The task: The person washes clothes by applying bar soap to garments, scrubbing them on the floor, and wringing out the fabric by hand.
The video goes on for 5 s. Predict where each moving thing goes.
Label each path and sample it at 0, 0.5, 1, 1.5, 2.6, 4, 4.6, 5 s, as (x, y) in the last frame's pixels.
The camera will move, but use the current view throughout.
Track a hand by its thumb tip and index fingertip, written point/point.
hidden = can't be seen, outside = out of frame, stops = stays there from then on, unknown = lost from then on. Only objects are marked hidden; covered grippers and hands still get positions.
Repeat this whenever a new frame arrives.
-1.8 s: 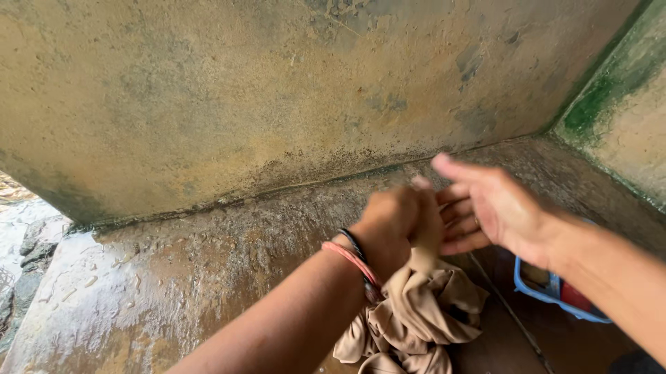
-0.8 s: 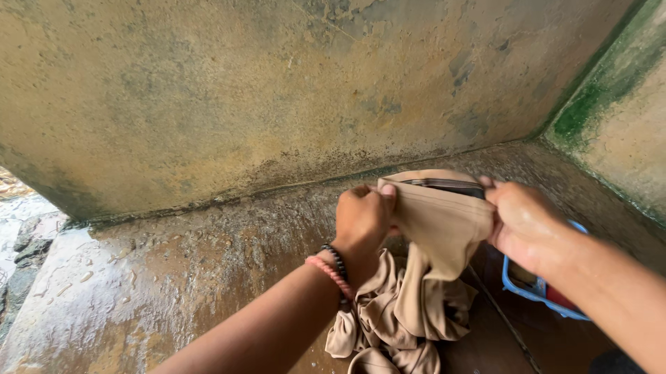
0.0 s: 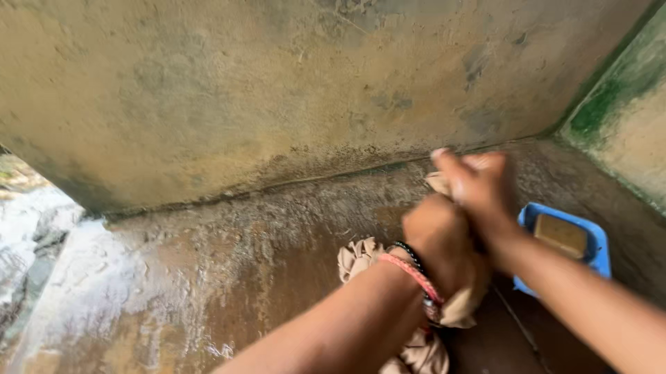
beige garment: (442, 306) (411, 298) (423, 309) (415, 259) (435, 296) (423, 266) (428, 258) (433, 299)
left hand: (438, 182)/(456, 195) (421, 167)/(439, 187) (437, 194)/(451, 204) (413, 140)/(415, 178) (456, 172)/(449, 196) (447, 150)/(439, 169) (445, 177)/(431, 175) (424, 173)/(437, 193)
right hand: (427, 155)/(443, 201) (414, 160)/(421, 203) (429, 146)/(445, 195) (446, 156)/(475, 192) (440, 152)/(460, 203) (465, 181)/(446, 195) (501, 132)/(487, 133) (426, 142)/(434, 185)

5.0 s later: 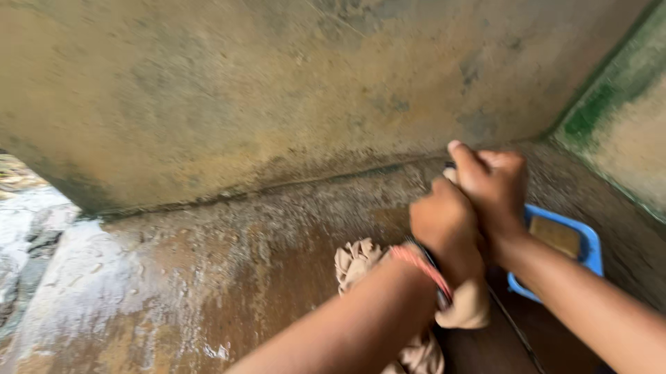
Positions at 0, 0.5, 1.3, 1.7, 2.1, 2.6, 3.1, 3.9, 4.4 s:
beige garment: (450, 310) (434, 311) (403, 343) (390, 320) (395, 290) (406, 295) (435, 292) (426, 308) (438, 309)
left hand: (442, 180)/(454, 200) (445, 190)/(462, 204) (409, 269)/(394, 247) (368, 358)/(361, 309) (370, 349)/(352, 326) (391, 244)/(388, 242) (448, 186)/(446, 205) (441, 196)/(456, 209) (461, 229)/(458, 219)
right hand: (445, 149)/(452, 193) (450, 176)/(460, 220) (418, 241)/(423, 232) (388, 342)/(380, 332) (366, 366)/(351, 323) (430, 242)/(419, 232) (469, 196)/(458, 184) (426, 174)/(447, 232) (436, 173)/(448, 215)

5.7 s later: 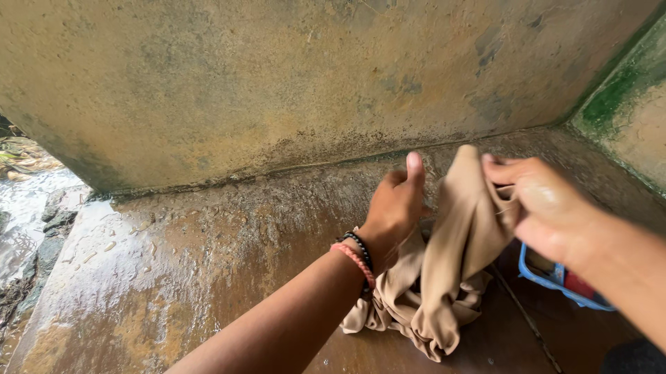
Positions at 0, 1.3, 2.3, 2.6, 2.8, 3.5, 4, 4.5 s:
beige garment: (445, 265) (416, 294) (419, 273) (408, 272) (410, 284) (410, 285) (400, 263) (403, 283)
left hand: (427, 161)/(427, 186) (426, 225)/(426, 231) (412, 195)/(404, 212) (409, 240)/(398, 224) (410, 190)/(384, 195) (404, 198)/(380, 209) (394, 208)/(364, 194) (403, 233)/(386, 216)
right hand: (482, 162)/(473, 166) (442, 225)/(437, 234) (431, 194)/(414, 210) (417, 242)/(424, 228) (414, 208)/(405, 211) (416, 199)/(403, 213) (402, 218)/(406, 220) (417, 233)/(423, 232)

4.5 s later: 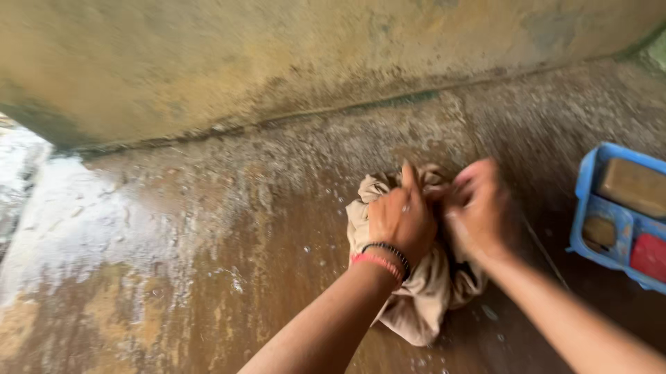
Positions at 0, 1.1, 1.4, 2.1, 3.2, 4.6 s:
beige garment: (421, 260) (476, 184) (466, 144) (470, 119) (450, 121) (404, 254)
left hand: (425, 198)/(402, 176) (557, 61)/(497, 65) (497, 42)/(436, 31) outside (469, 143)/(465, 125) (434, 323)/(363, 227)

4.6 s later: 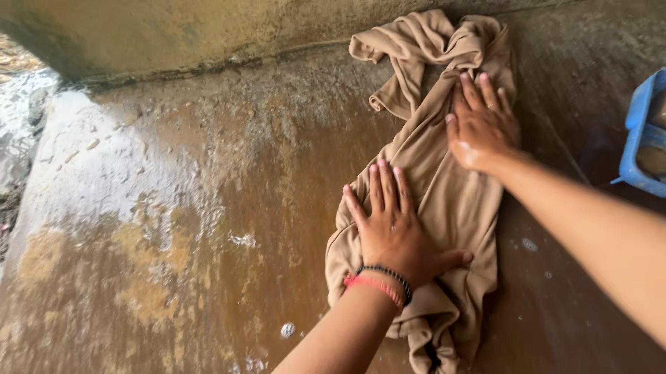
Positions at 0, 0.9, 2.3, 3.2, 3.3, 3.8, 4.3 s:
beige garment: (435, 192) (421, 190) (431, 182) (425, 173) (435, 176) (421, 172) (446, 33)
left hand: (470, 255)/(396, 159) (408, 247)/(384, 235) (421, 210)/(402, 160) (404, 181)/(401, 132) (420, 165)/(416, 122) (453, 188)/(457, 166) outside
right hand: (443, 123)/(451, 97) (395, 232)/(398, 161) (442, 131)/(442, 93) (426, 160)/(427, 123) (428, 220)/(421, 195) (596, 155)/(572, 145) outside

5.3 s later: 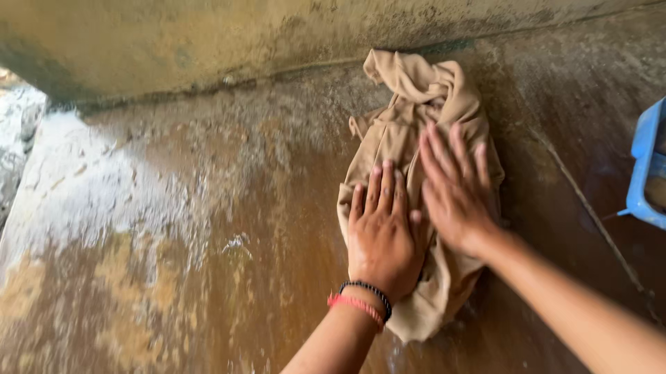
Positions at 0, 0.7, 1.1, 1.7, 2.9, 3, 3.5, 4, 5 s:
beige garment: (418, 192) (485, 186) (457, 256) (463, 258) (473, 235) (465, 234) (458, 266) (455, 243) (461, 231)
left hand: (414, 212)/(391, 168) (469, 99)/(474, 109) (456, 174)/(396, 145) (446, 178)/(417, 149) (459, 175)/(410, 143) (474, 130)/(410, 132) (449, 182)/(418, 165) (463, 193)/(447, 164) (466, 118)/(426, 132)
right hand: (423, 180)/(422, 137) (540, 86)/(519, 97) (468, 196)/(467, 177) (481, 169)/(490, 164) (494, 158)/(502, 162) (485, 139)/(463, 147) (459, 189)/(475, 189) (465, 172)/(467, 195) (478, 111)/(453, 123)

